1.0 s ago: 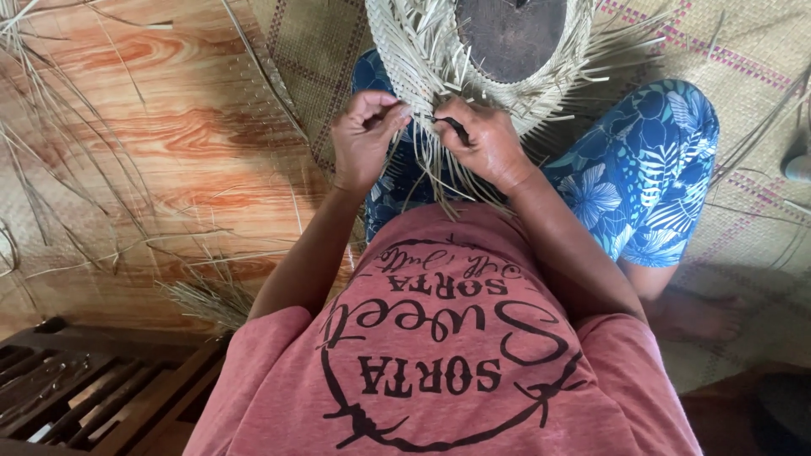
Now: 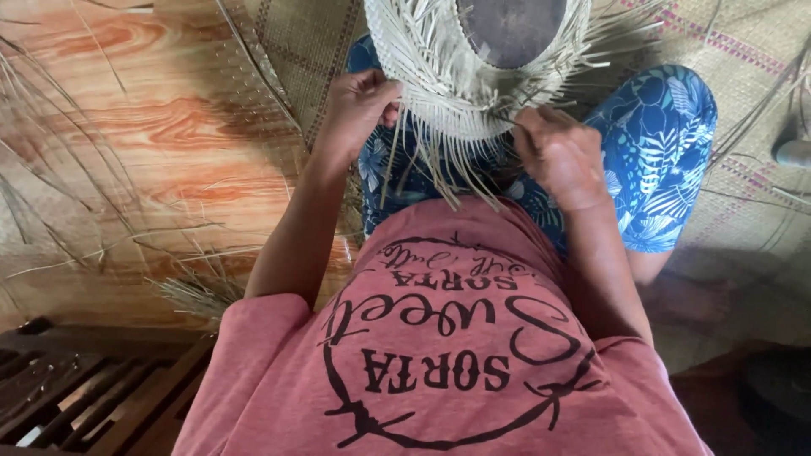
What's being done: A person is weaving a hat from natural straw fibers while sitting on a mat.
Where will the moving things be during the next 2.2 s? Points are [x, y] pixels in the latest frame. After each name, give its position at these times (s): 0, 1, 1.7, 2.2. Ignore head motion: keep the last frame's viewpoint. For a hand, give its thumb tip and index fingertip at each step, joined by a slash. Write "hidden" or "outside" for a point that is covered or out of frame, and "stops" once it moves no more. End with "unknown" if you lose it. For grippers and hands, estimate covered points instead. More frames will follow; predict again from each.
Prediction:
woven straw hat on a dark wooden form: [479, 44] outside outside outside
left hand: [398, 89]/[392, 96] [479, 109]/[475, 113] [491, 99]/[495, 108] [487, 143]/[485, 154]
right hand: [527, 128]/[523, 123] outside outside outside

